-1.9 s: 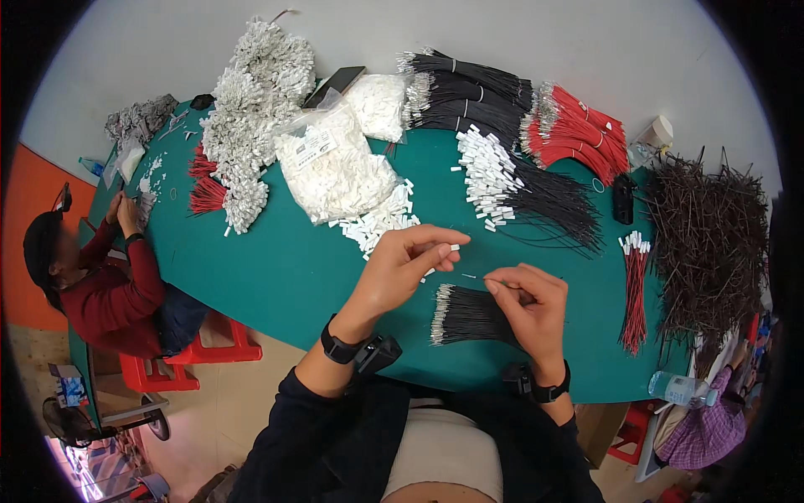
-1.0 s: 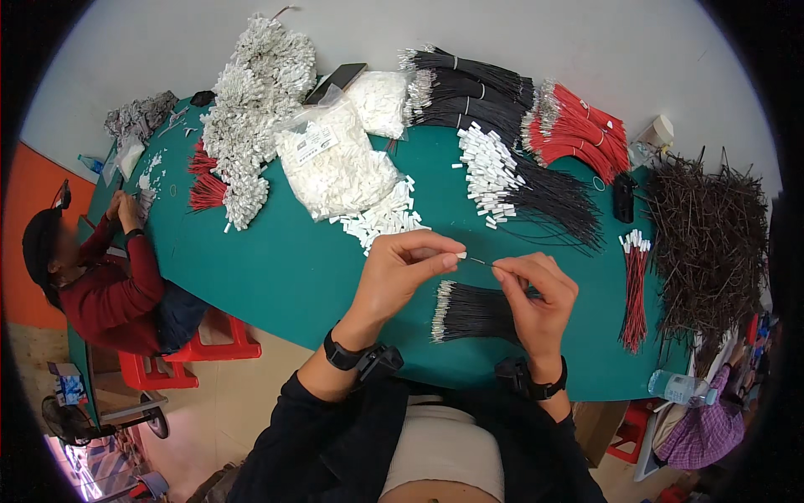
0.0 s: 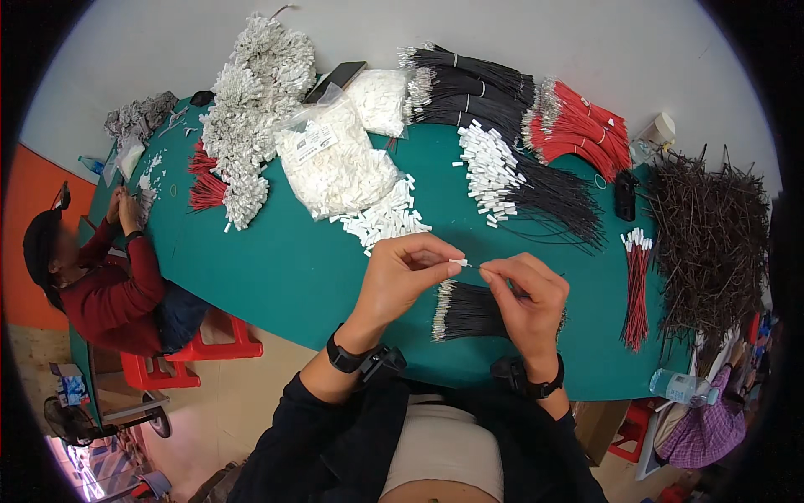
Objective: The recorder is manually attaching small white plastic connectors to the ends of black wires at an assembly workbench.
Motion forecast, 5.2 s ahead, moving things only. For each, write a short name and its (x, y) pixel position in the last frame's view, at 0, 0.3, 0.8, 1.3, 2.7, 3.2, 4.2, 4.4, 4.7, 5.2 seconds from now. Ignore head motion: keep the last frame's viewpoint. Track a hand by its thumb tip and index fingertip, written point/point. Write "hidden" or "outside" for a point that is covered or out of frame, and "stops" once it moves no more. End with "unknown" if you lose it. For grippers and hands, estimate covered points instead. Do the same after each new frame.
small white plastic connector: (459, 263) (461, 265) (463, 271) (486, 231) (481, 223) stops
left hand: (454, 270)/(458, 255) (456, 273)/(458, 261) (460, 279)/(460, 266) (434, 242)/(437, 231) (446, 244)/(457, 237) (438, 237)/(445, 227) (447, 251)/(449, 245) (448, 252)/(450, 246) (448, 255)/(451, 246) (449, 260)/(452, 244)
right hand: (486, 272)/(490, 266) (485, 274)/(487, 268) (483, 279)/(485, 272) (510, 248)/(509, 233) (477, 296)/(477, 292) (484, 288)/(484, 283) (492, 269)/(494, 263) stops

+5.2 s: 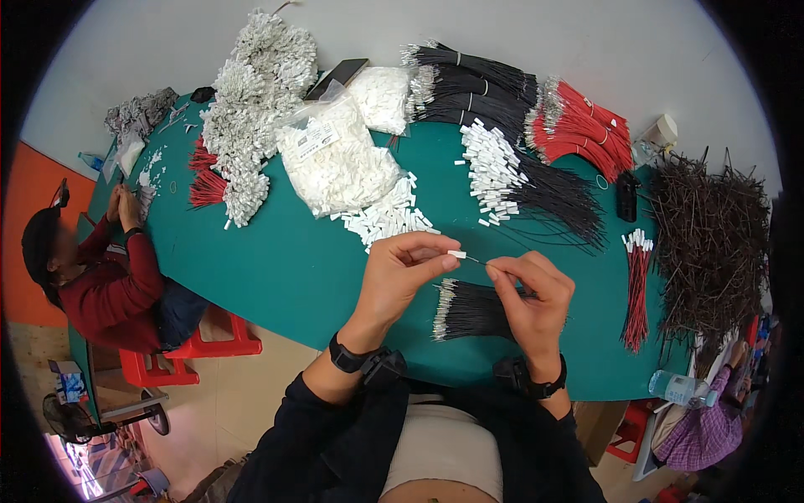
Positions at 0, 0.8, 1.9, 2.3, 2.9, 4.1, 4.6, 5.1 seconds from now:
small white plastic connector: hidden hidden hidden (443, 251) (442, 241) (460, 260) stops
left hand: (451, 259)/(454, 243) (457, 273)/(457, 260) (420, 266)/(429, 252) (436, 260)/(439, 245) (425, 234)/(453, 238) (444, 256)/(471, 259) stops
right hand: (493, 271)/(495, 264) (486, 271)/(489, 263) (487, 288)/(488, 275) (471, 298)/(474, 293) (475, 299)/(478, 294) (499, 274)/(503, 267) (500, 275)/(502, 269) (494, 277)/(497, 270)

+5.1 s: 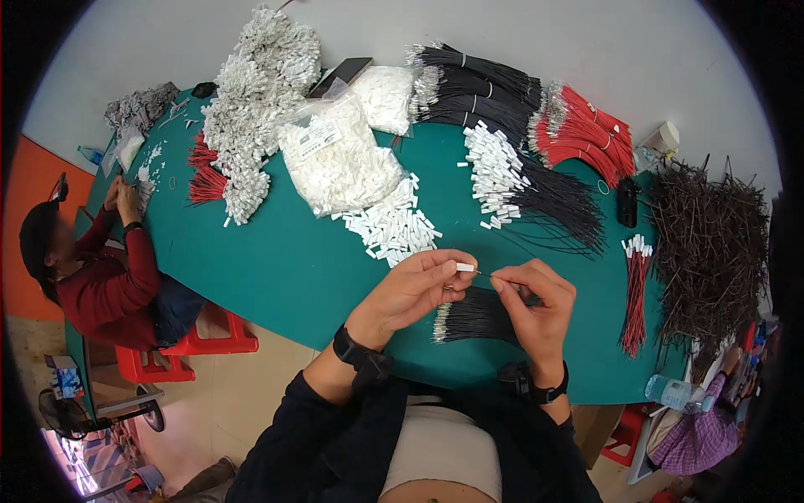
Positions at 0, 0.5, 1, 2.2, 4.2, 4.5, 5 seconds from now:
left hand: (449, 261)/(474, 264) (461, 273)/(466, 271) (462, 273)/(463, 270) (431, 263)/(432, 258) (460, 276)/(460, 267) (461, 276)/(461, 267) (421, 270)/(425, 262)
right hand: (495, 280)/(499, 273) (491, 278)/(494, 272) (486, 279)/(488, 274) (482, 299)/(483, 294) (485, 278)/(488, 273) (482, 280)/(485, 275) (512, 255)/(515, 247)

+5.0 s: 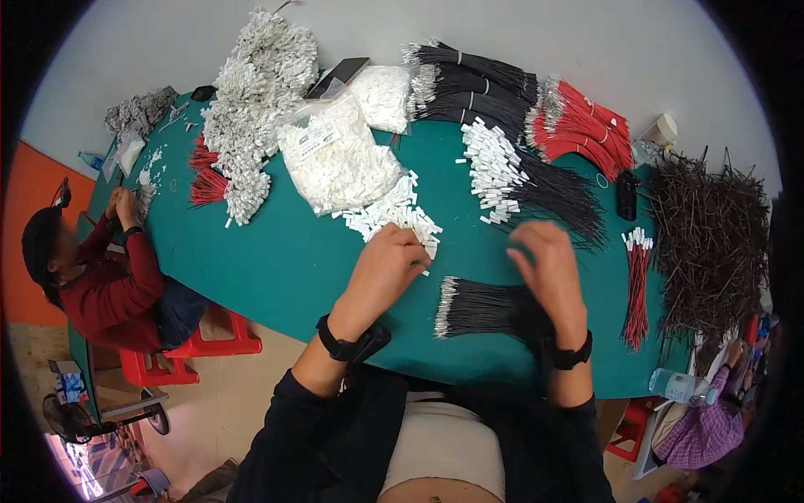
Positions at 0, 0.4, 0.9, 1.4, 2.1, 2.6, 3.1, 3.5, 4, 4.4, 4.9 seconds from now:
small white plastic connector: hidden (433, 265) (449, 252) (455, 252) (460, 253) (461, 260) (458, 257) (459, 261) (465, 266) (467, 264) hidden
left hand: (423, 265)/(427, 257) (424, 273)/(430, 262) (444, 252)/(450, 241) (446, 248)/(450, 239) (450, 257)/(453, 245) (453, 262)/(455, 251) (451, 262)/(453, 250) (454, 265)/(455, 253) (458, 272)/(458, 261) (454, 265)/(455, 255) (424, 258)/(430, 249)
right hand: (513, 248)/(516, 241) (479, 297)/(483, 292) (490, 282)/(491, 278) (492, 270)/(494, 263) stops

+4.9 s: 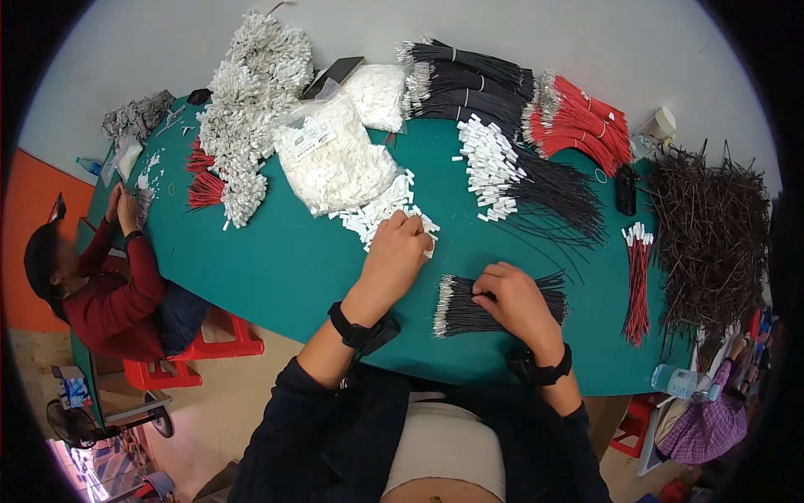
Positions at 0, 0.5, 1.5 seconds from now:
small white plastic connector: hidden (439, 259) (459, 255)
left hand: (421, 258)/(428, 249) (433, 257)/(435, 251) (451, 258)/(459, 247)
right hand: (479, 299)/(482, 292) (481, 296)/(484, 292) (494, 266)/(496, 260)

